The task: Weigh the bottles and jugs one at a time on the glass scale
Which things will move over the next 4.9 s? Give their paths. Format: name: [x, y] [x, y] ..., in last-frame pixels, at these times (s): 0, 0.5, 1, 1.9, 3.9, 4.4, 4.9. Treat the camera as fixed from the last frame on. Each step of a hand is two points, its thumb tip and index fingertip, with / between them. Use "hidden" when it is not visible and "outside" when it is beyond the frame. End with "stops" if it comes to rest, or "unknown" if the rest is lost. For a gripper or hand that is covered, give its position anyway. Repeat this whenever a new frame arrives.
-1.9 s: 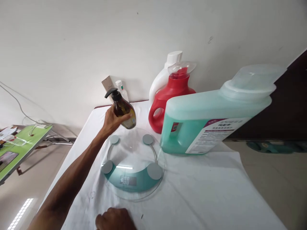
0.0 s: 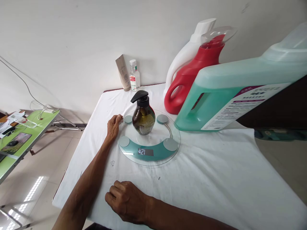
translucent jug of green liquid: [233, 93] [233, 93] [233, 93] [233, 93] [233, 93] [231, 94] [238, 85]
left hand: [120, 114]/[123, 119] [120, 115]/[123, 119] [121, 116]/[123, 119] [115, 114]/[119, 112] [149, 87]/[137, 82] [252, 90]/[219, 93] [267, 82]/[210, 89]
right hand: [117, 199]/[112, 202] [111, 199]/[112, 202] [109, 197]/[116, 195] [110, 195]/[115, 196] unknown

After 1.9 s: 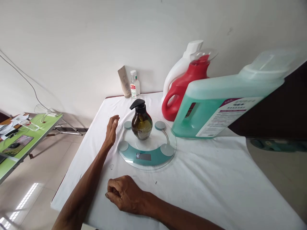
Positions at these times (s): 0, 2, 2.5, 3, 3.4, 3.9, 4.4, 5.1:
translucent jug of green liquid: [224, 104] [224, 104] [219, 104] [224, 97] [149, 121] [146, 119] [143, 116] [143, 116]
left hand: [116, 120]/[120, 118] [147, 96]/[137, 91] [232, 102]/[208, 104] [235, 98]/[195, 101] [143, 118]/[127, 124] [123, 114]/[122, 117] [114, 118]/[116, 125] [119, 122]/[118, 127]

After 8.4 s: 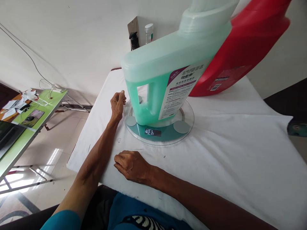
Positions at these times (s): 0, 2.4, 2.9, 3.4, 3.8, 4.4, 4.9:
red detergent jug: [246, 49] [246, 49] [242, 48] [266, 13] [162, 73] [153, 83] [154, 82]
left hand: [124, 89]/[124, 98] [185, 42]/[170, 42] [257, 36]/[212, 57] outside/[218, 37] [162, 61]/[136, 86] [140, 70]/[133, 91] [118, 90]/[118, 105]

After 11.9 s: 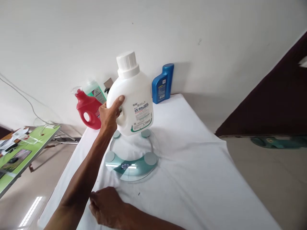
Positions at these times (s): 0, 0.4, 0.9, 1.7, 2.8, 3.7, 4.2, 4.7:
white detergent jug: [131, 100] [115, 126] [116, 123] stops
left hand: [121, 93]/[112, 109] [104, 125]/[97, 136] [89, 126]/[95, 138] [101, 134]/[97, 144] [103, 136]/[99, 144] stops
right hand: [88, 211]/[92, 209] [91, 208]/[94, 209] [92, 207]/[96, 210] [93, 208]/[98, 208] [93, 209]/[97, 212] stops

